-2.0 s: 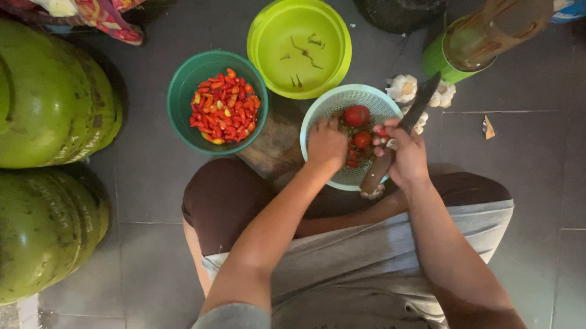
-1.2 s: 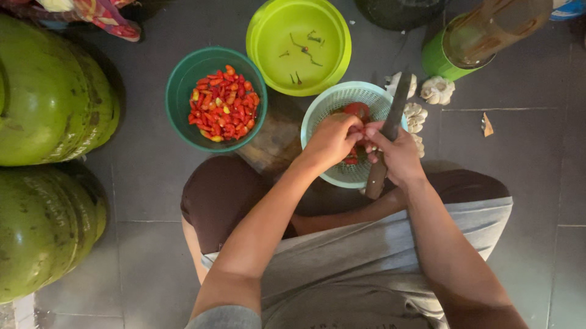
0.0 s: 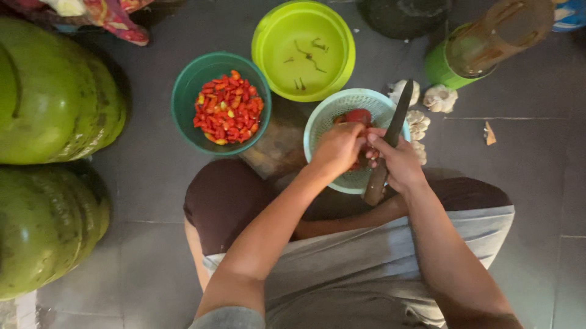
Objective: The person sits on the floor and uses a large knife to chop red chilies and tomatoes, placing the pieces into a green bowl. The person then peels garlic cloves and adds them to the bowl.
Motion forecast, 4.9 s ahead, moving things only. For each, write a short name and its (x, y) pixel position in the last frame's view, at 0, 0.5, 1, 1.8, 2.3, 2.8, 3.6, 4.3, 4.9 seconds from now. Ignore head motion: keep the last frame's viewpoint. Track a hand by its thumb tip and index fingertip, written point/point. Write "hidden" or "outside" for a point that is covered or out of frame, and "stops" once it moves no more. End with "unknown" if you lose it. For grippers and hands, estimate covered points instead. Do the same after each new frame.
large knife with wooden handle: (390, 141) (394, 143) (404, 139) (394, 141) (388, 140) (391, 141) (398, 132) (289, 65) (281, 72)
handful of red chilies: (368, 139) (378, 145) (387, 142) (373, 142) (368, 150) (371, 152) (379, 131) (321, 107) (273, 88)
left hand: (359, 141)/(358, 136) (371, 138)/(369, 136) (350, 150)/(349, 147) (367, 139)/(362, 137) (363, 133)/(360, 132) (365, 136)/(363, 128) (349, 113)/(353, 119) (265, 75)/(274, 70) (263, 83)/(268, 73)
right hand: (374, 138)/(370, 133) (383, 132)/(379, 136) (391, 130)/(390, 128) (380, 132)/(374, 135) (370, 139)/(364, 140) (372, 139)/(369, 137) (387, 125)/(376, 122) (269, 71)/(270, 77) (264, 82)/(260, 73)

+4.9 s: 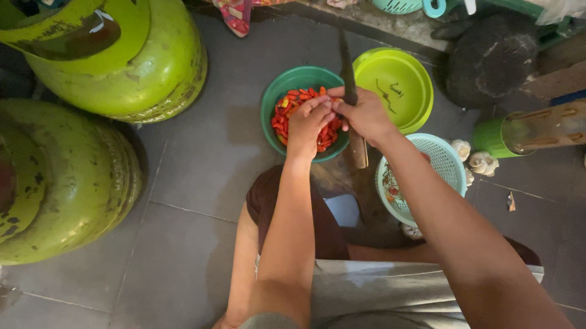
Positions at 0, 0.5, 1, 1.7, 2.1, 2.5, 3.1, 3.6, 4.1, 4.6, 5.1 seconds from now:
large knife with wooden handle: (352, 101) (366, 115) (407, 147) (437, 161) (453, 194) (440, 197) (434, 193) (430, 195) (454, 188) (443, 189) (423, 192)
red chili: hidden hidden (391, 141) (401, 149) hidden hidden hidden hidden hidden hidden hidden
orange-red chili: hidden hidden hidden hidden hidden hidden (412, 184) (392, 188) hidden hidden hidden
left hand: (325, 105)/(328, 97) (334, 104)/(337, 94) (394, 148)/(391, 138) (399, 156)/(403, 146) (360, 137)/(358, 137) (374, 192)/(373, 191) (409, 181)/(408, 182) (388, 162)/(395, 181) (370, 163)/(371, 160) (366, 176)/(365, 175) (381, 176)/(373, 172)
right hand: (334, 104)/(329, 95) (375, 85)/(350, 100) (418, 143)/(401, 138) (453, 155)/(429, 152) (441, 190)/(437, 191) (430, 189)/(424, 184) (418, 188)/(414, 184) (420, 193)/(407, 183) (455, 180)/(440, 171) (439, 181)/(426, 171) (410, 188)/(407, 174)

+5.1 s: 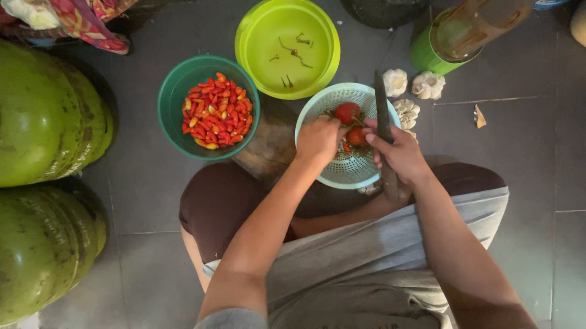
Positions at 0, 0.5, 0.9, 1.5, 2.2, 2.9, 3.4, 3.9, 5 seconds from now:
large knife with wooden handle: (385, 136) (384, 135) (381, 135) (390, 132) (394, 130) (389, 132) (409, 127) (408, 126) (375, 131)
small bunch of red and orange chilies: hidden hidden (361, 132) (365, 132) (373, 133) (387, 131) (398, 130) (394, 132) hidden
left hand: (343, 132)/(336, 131) (346, 150)/(336, 140) (358, 140)/(352, 136) (348, 139)/(341, 137) (367, 129)/(364, 126) (358, 129)/(357, 125) (356, 129)/(354, 125) (358, 136)/(359, 132) (367, 150)/(351, 146)
right hand: (369, 137)/(366, 122) (369, 135)/(364, 121) (366, 139)/(361, 125) (371, 133)/(371, 127) (381, 128)/(375, 124) (369, 137)/(366, 134) (400, 115)/(394, 118) (395, 117)/(390, 114) (375, 132)/(369, 146)

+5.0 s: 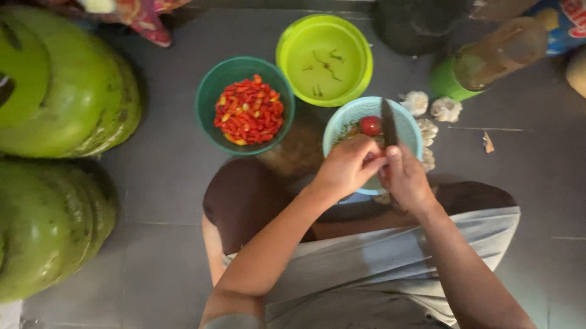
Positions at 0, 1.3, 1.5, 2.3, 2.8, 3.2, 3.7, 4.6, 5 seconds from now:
large knife with wooden handle: (392, 146) (385, 84) (425, 124) (398, 158) (397, 158) (401, 154) (409, 148) stops
small orange-red chili: hidden hidden hidden hidden (363, 171) (363, 171) (370, 165) (384, 154) (383, 147)
left hand: (387, 161)/(372, 156) (287, 105)/(280, 93) (361, 138)/(362, 133) (375, 151)/(369, 146) (373, 146)/(377, 150) (367, 134)/(371, 136) (353, 170)/(353, 172) (378, 154)/(382, 153) (380, 148)/(379, 147)
right hand: (393, 147)/(384, 160) (363, 85)/(371, 95) (407, 124)/(404, 117) (385, 156)/(381, 155) (383, 161)/(382, 164) (387, 160)/(383, 161) (393, 150)/(393, 132) (391, 156)/(386, 154) (390, 148)/(389, 148)

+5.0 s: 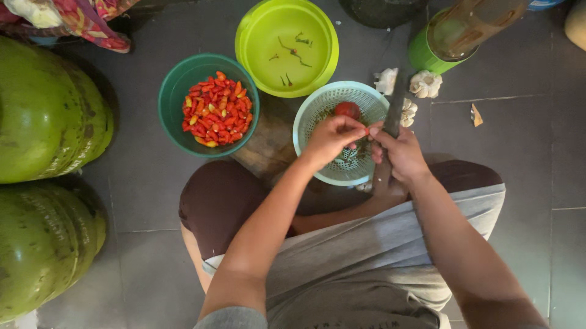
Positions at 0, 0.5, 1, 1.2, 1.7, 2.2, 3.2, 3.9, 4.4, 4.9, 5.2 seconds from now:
large knife with wooden handle: (392, 128) (393, 127) (393, 127) (393, 127) (385, 130) (393, 127) (396, 125) (383, 131) (385, 129) (381, 131) (376, 133)
left hand: (363, 131)/(364, 130) (339, 122)/(339, 120) (343, 127)/(341, 127) (339, 142)/(340, 140) (362, 142)/(353, 138) (369, 132)/(366, 130) (332, 121)/(332, 124) (356, 128)/(359, 125) (361, 129)/(362, 124) (358, 131)/(355, 126) (367, 138)/(359, 132)
right hand: (375, 131)/(374, 130) (378, 130)/(372, 128) (379, 128)/(373, 123) (378, 128)/(373, 123) (367, 136)/(365, 131) (377, 129)/(376, 132) (380, 128)/(373, 125) (363, 135)/(362, 133) (369, 134)/(368, 135) (387, 126)/(372, 109) (383, 130)/(368, 125)

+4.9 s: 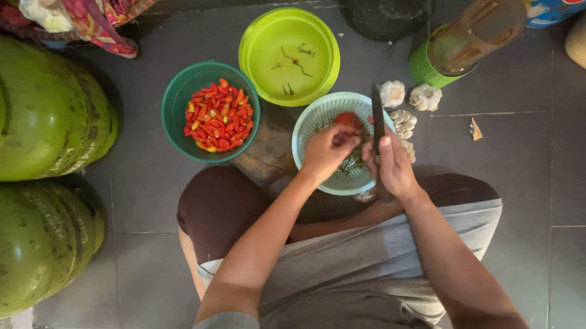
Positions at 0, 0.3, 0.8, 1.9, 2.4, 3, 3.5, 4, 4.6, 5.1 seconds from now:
large knife with wooden handle: (380, 142) (375, 144) (389, 136) (385, 140) (393, 135) (403, 129) (397, 133) (387, 140) (391, 138) (399, 134)
small yellowish chili: hidden hidden hidden (361, 141) (258, 109) hidden hidden hidden hidden hidden
left hand: (357, 141)/(355, 136) (366, 148)/(358, 142) (365, 150)/(359, 146) (357, 148)/(356, 140) (263, 115)/(258, 104) (335, 129)/(334, 120) (349, 142)/(348, 140) (361, 135)/(359, 134) (314, 105)/(314, 107) (346, 131)/(352, 123)
right hand: (386, 137)/(372, 119) (382, 141)/(367, 135) (394, 126)/(381, 134) (366, 144)/(367, 139) (383, 130)/(373, 130) (400, 123)/(384, 120) (396, 123)/(378, 122) (366, 143)/(362, 139) (372, 142)/(368, 137) (384, 138)/(376, 129)

